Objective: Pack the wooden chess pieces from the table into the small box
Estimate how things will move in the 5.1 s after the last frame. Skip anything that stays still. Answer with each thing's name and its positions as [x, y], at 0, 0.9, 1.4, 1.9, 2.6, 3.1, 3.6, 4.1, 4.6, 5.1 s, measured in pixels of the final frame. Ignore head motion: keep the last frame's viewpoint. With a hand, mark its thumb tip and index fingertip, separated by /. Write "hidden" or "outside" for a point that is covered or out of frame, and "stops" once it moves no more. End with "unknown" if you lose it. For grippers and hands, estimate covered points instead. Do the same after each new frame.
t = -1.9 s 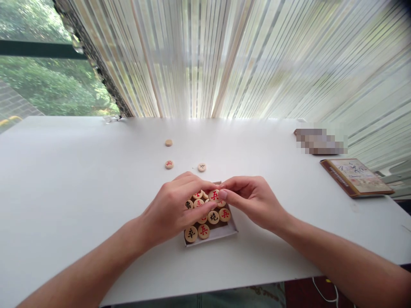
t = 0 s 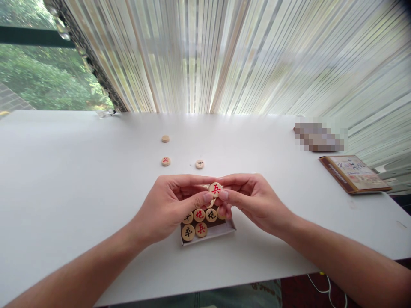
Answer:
round wooden chess piece with red 兵: [216, 190] [219, 200] [220, 198] [221, 202] [222, 203] [221, 201] [220, 199] [215, 194] stops
left hand: [218, 196]/[222, 181] [221, 210]/[234, 198] [218, 206]/[228, 191] [220, 211]/[234, 197] [218, 212]/[233, 196] [217, 208]/[227, 193] [217, 206]/[224, 193] [214, 202]/[215, 190] [213, 202]/[216, 189] [213, 199]/[218, 193]
right hand: [216, 198]/[208, 184] [214, 205]/[217, 207] [215, 219]/[215, 201] [215, 215]/[222, 208] [217, 215]/[218, 207] [220, 230]/[220, 204] [216, 221]/[215, 201] [220, 202]/[215, 189] [218, 204]/[214, 190] [218, 206]/[214, 197]

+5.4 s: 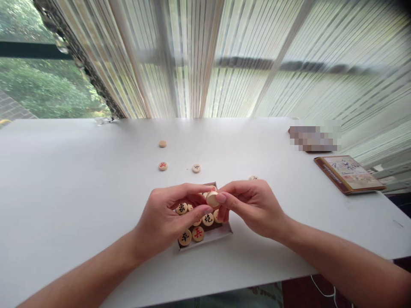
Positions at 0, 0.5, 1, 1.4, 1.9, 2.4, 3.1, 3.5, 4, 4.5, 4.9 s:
round wooden chess piece with red 兵: [214, 199] [215, 207] [214, 207] [215, 208] [215, 209] [212, 202] [213, 207] [214, 209] [201, 234] [196, 236] [196, 236]
left hand: [209, 208]/[215, 191] [210, 214]/[218, 201] [215, 217]/[226, 199] [210, 211]/[218, 202] [214, 216]/[224, 204] [211, 213]/[212, 201] [206, 207]/[213, 210] [191, 195]/[204, 193] [186, 189]/[198, 186] stops
right hand: [212, 205]/[209, 208] [207, 229]/[215, 214] [211, 208]/[215, 213] [208, 229]/[215, 211] [209, 223]/[217, 215] [211, 222]/[209, 209] [210, 220]/[206, 206] [212, 219]/[214, 210] [202, 239]/[204, 235] [200, 238]/[197, 236] [201, 240]/[198, 243]

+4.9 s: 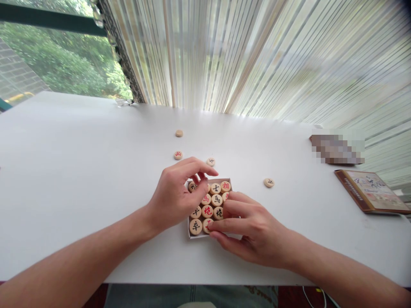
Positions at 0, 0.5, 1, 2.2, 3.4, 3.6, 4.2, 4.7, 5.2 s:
round wooden chess piece with black 卒: [268, 182] hidden hidden [267, 180] [228, 187] [229, 187] [233, 191] [235, 193] [233, 185]
left hand: [203, 178]/[216, 178] [175, 141]/[180, 134] [185, 151]/[188, 148] [194, 156]/[200, 157] [224, 188]/[227, 188] [226, 189]/[230, 187] [230, 193]/[236, 191] [231, 194]/[240, 190] [233, 190]/[236, 179]
right hand: [214, 231]/[210, 233] [233, 194]/[231, 199] [247, 167]/[243, 175] [265, 185]/[263, 181] [230, 195]/[227, 185] [231, 193]/[229, 186] [236, 195]/[237, 189] [233, 199]/[241, 193] [237, 191]/[233, 180]

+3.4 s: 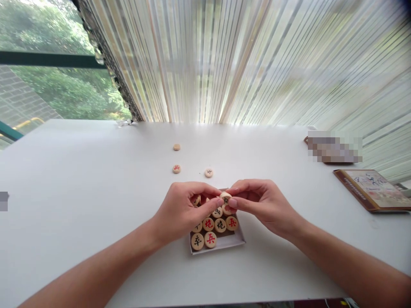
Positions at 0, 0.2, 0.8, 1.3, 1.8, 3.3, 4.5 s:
round wooden chess piece with black 卒: [225, 198] [226, 199] [231, 203] [234, 205] [231, 198] [234, 202] [234, 198]
left hand: [223, 200]/[225, 199] [224, 201]/[229, 199] [228, 205]/[233, 202] [229, 205]/[237, 201] [230, 202]/[233, 190] [229, 208]/[234, 194] [230, 202]/[233, 194]
right hand: [228, 207]/[225, 197] [229, 205]/[227, 197] [233, 207]/[234, 201] [231, 212]/[238, 205] [234, 203]/[230, 192] [231, 214]/[230, 201] [233, 201]/[228, 192]

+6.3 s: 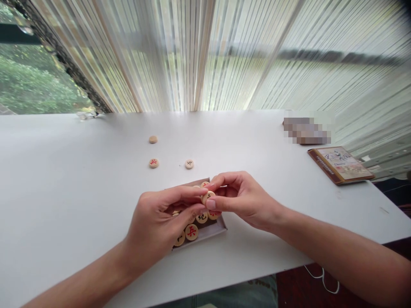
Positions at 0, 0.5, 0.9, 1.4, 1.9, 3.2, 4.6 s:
round wooden chess piece with black 卒: [209, 199] [208, 197] [204, 193] [204, 192] [204, 192] [206, 195] [209, 203]
left hand: [206, 205]/[211, 196] [206, 206]/[209, 193] [202, 201]/[204, 188] [201, 201]/[200, 183] [202, 201]/[204, 188] [202, 199]/[205, 192] [206, 209]/[218, 201]
right hand: [206, 212]/[205, 196] [207, 211]/[204, 191] [206, 209]/[205, 184] [206, 207]/[204, 186] [207, 209]/[204, 184] [206, 209]/[204, 195] [202, 221]/[208, 208]

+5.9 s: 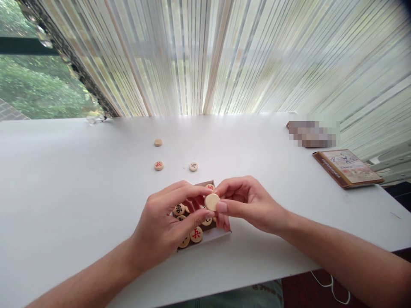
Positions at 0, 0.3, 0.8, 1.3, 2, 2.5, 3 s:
round wooden chess piece with black 卒: [212, 202] [215, 206] [216, 209] [216, 208] [218, 209] [216, 207] [214, 204]
left hand: [210, 210]/[214, 197] [209, 210]/[216, 201] [210, 212]/[220, 205] [210, 213]/[218, 203] [209, 211]/[221, 205] [209, 212]/[217, 204] [208, 210]/[216, 197]
right hand: [215, 212]/[213, 206] [209, 225]/[216, 210] [213, 209]/[220, 214] [211, 218]/[219, 211] [212, 231]/[221, 212] [215, 230]/[219, 209] [217, 215]/[217, 208]

